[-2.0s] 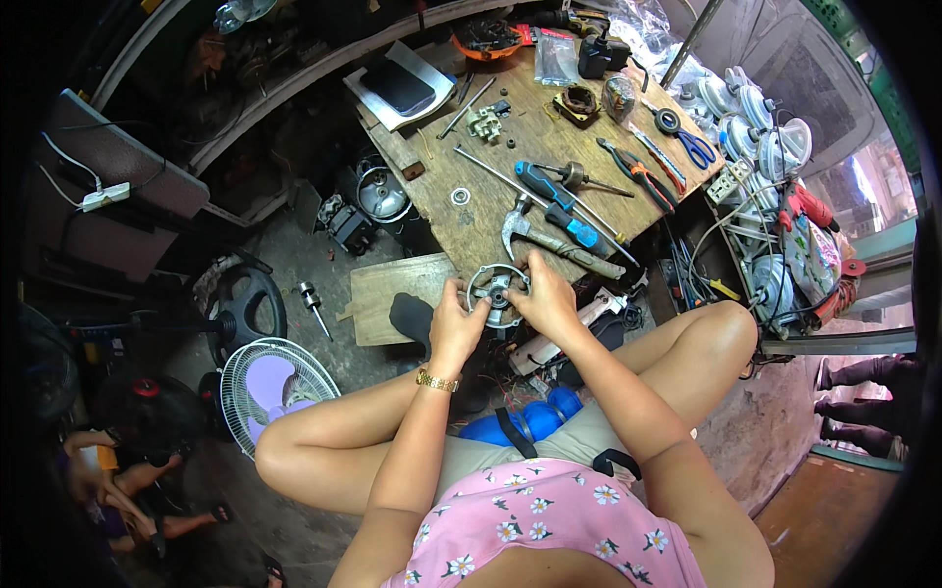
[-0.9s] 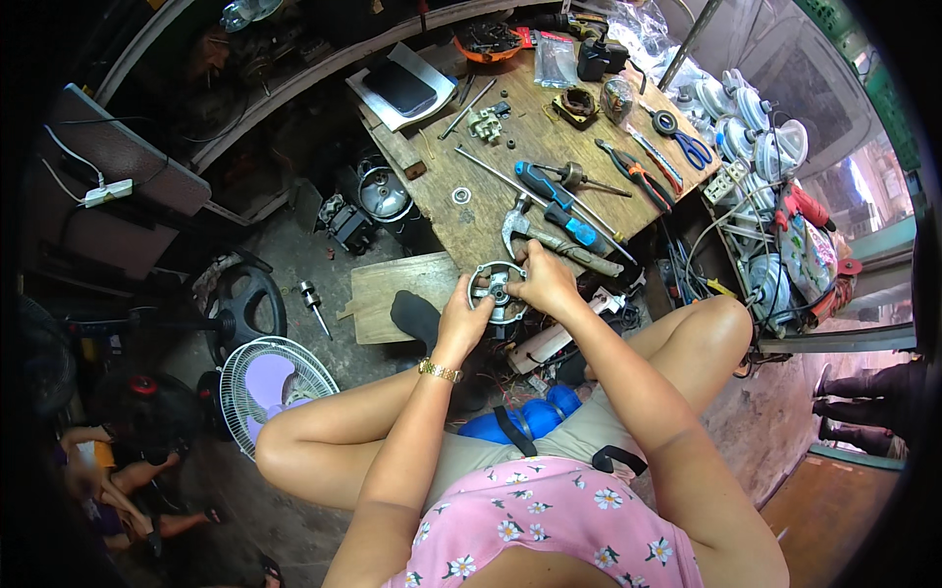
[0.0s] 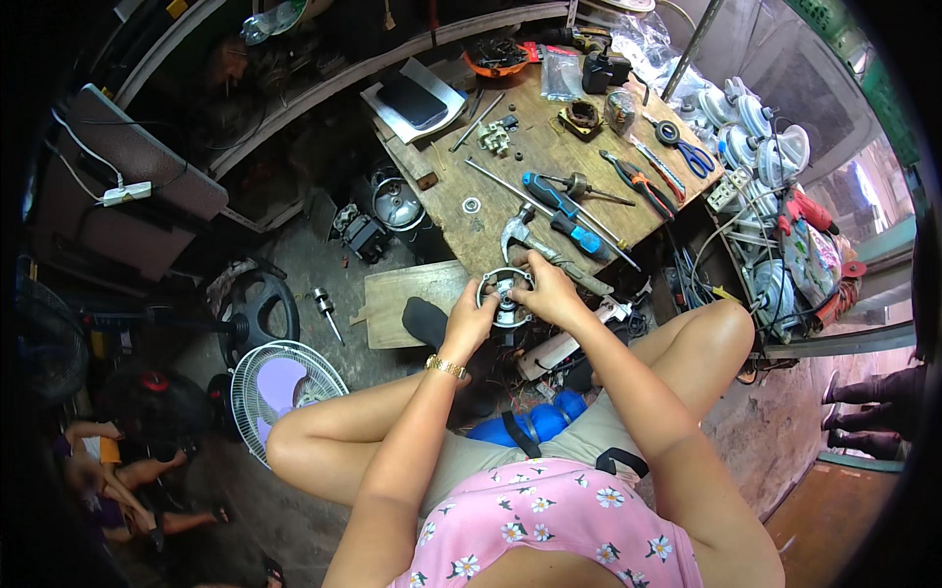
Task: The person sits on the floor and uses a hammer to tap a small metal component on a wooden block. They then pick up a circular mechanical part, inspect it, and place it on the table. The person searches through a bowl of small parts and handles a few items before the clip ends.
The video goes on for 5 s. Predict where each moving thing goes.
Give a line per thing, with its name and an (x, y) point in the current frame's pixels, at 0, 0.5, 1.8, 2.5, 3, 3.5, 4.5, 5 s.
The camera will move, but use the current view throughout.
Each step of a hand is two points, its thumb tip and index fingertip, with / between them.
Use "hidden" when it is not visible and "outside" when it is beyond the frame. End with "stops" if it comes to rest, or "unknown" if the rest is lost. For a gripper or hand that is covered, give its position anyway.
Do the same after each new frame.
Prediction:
small round metal bearing: (471, 204) (471, 204) (467, 201) (496, 274) (507, 298) (507, 298) hidden hidden
small metal ring: hidden hidden (438, 306) (489, 283) (459, 297) (470, 302) hidden hidden
left hand: (496, 295)/(488, 284) (487, 290)/(483, 288) (421, 272)/(439, 263) (495, 283)/(498, 289) (473, 294)/(463, 287) (485, 301)/(475, 292) (478, 214)/(482, 199) (469, 212)/(470, 200)
right hand: (511, 292)/(520, 264) (508, 313)/(509, 293) (469, 217)/(469, 204) (510, 301)/(505, 273) (515, 309)/(511, 289) (520, 308)/(516, 299) (702, 255)/(698, 251) (586, 253)/(596, 258)

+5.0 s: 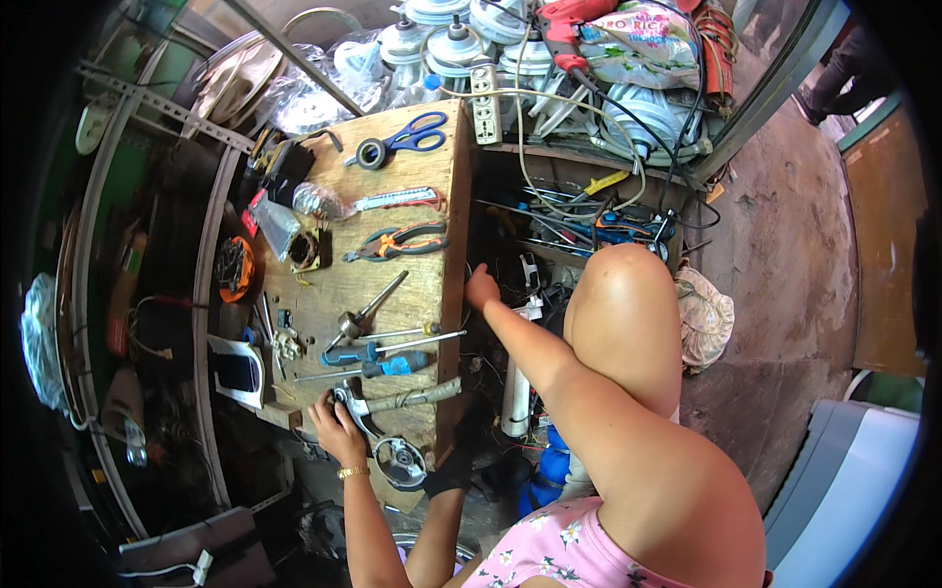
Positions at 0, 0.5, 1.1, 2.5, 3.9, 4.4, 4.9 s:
left hand: (337, 403)/(329, 392) (335, 399)/(329, 391) (339, 403)/(332, 396) (341, 400)/(335, 394) (343, 406)/(342, 404) (343, 412)/(342, 410) (348, 418)/(346, 417)
right hand: (467, 282)/(481, 273) (439, 334)/(446, 329) (468, 293)/(469, 291) (677, 221)/(670, 217) (468, 324)/(462, 314) (432, 249)/(431, 239) (439, 245)/(439, 237)

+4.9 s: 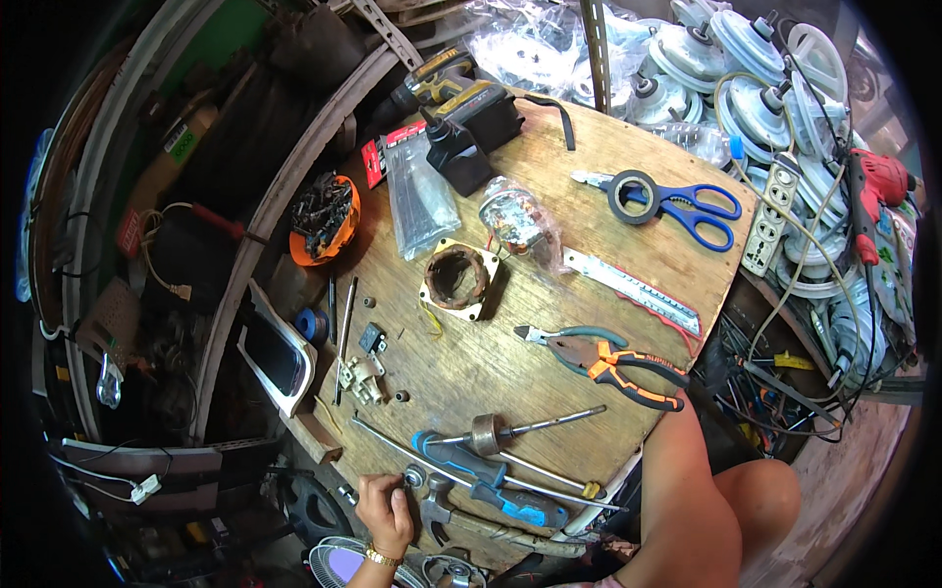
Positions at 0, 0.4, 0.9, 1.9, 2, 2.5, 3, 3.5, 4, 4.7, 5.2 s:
black pot of small parts: hidden hidden (609, 406) (623, 390) (629, 389) (681, 411) (737, 445) (623, 450) (574, 425) (555, 466) (555, 466)
blue and black handled screwdriver: (486, 470) (486, 470) (486, 470) (486, 470) (497, 465) (480, 415) (461, 384) (457, 377) (416, 381) stops
long screwdriver with light blue handle: (478, 490) (478, 490) (478, 490) (478, 490) (497, 493) (474, 437) (454, 403) (443, 397) (416, 409) stops
rusty rotor with shaft: (490, 434) (490, 434) (490, 434) (490, 434) (516, 441) (511, 394) (504, 355) (481, 318) stops
thin metal shaft with yellowish end: (548, 472) (548, 472) (548, 472) (548, 472) (548, 472) (578, 413) (573, 380) hidden hidden hidden hidden
left hand: (399, 489)/(395, 481) (398, 483)/(394, 475) (397, 463)/(393, 453) (532, 505)/(509, 438) (535, 497)/(520, 421) (539, 452)/(540, 403) (525, 402)/(528, 368) (465, 399)/(444, 359) (404, 492)/(402, 472) (396, 463)/(395, 449) (397, 463)/(394, 452)
right hand: (573, 293)/(575, 284) (581, 342)/(582, 331) (595, 449)/(609, 438) (622, 406)/(642, 375) (642, 412)/(654, 377) (717, 449)/(717, 407) (785, 503)/(788, 450) (710, 502)/(699, 444) (670, 440)/(686, 373) (612, 477)/(609, 459) (548, 513)/(516, 506)

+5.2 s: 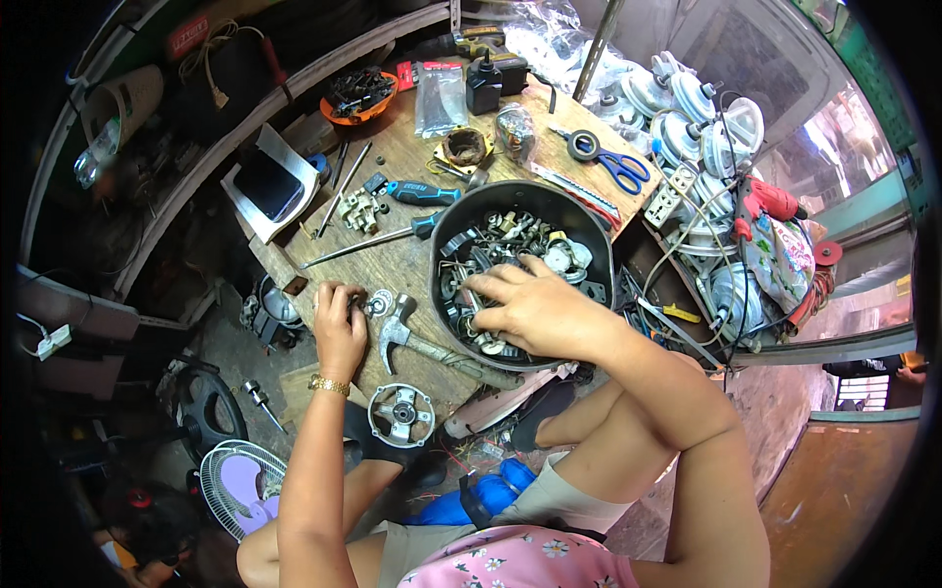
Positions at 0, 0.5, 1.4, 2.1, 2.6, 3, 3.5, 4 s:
flat rusty metal bar: hidden (499, 295) (514, 314) (536, 219) (551, 211) (553, 218) (512, 433) hidden
right hand: (504, 335)/(479, 323) (561, 301)/(545, 304) (543, 309)/(531, 292) (572, 233)/(535, 231) (563, 237)/(537, 219) (570, 246)/(546, 230) (556, 423)/(539, 420) (497, 359)/(483, 348)

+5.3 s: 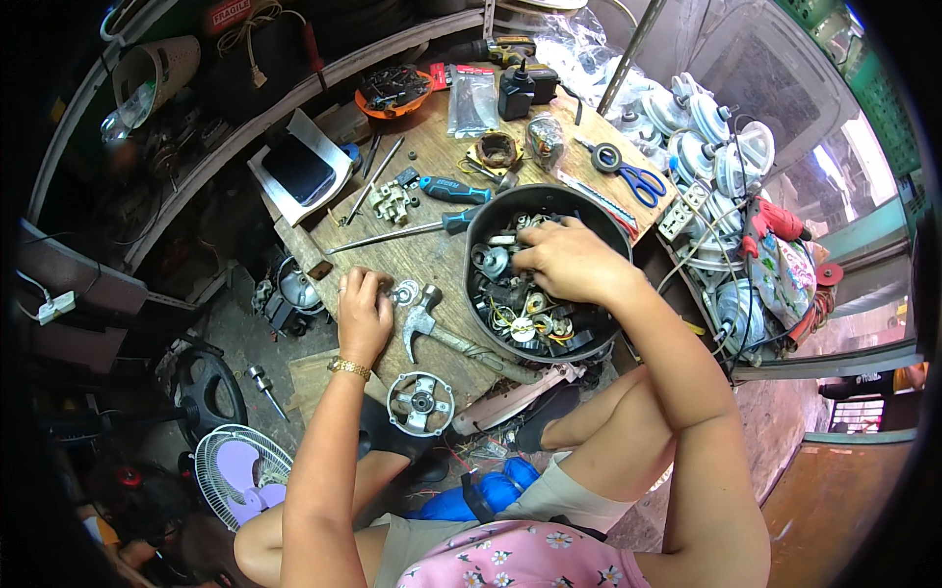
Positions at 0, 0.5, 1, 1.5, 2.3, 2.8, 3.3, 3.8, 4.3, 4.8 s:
right hand: (543, 273)/(521, 267) (598, 260)/(574, 260) (507, 268)/(487, 254) (512, 266)/(494, 249) (500, 285)/(490, 257) (563, 285)/(556, 278) (544, 251)/(537, 238) (553, 275)/(550, 257) (551, 257)/(545, 241) (544, 287)/(524, 280)

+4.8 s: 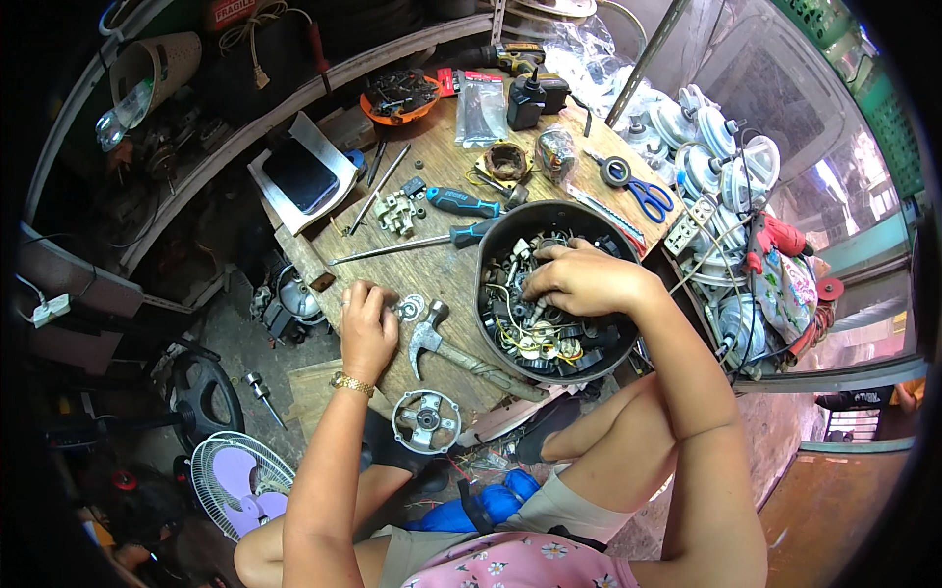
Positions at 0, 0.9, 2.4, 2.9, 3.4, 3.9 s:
left hand: (385, 312)/(389, 300) (385, 311)/(388, 299) (314, 149)/(262, 129) (294, 165)/(266, 143) (198, 196)/(153, 198) unknown
right hand: (552, 303)/(531, 296) (568, 289)/(559, 270) (610, 304)/(598, 264) (613, 303)/(601, 261) (609, 286)/(595, 250) (549, 294)/(538, 277)

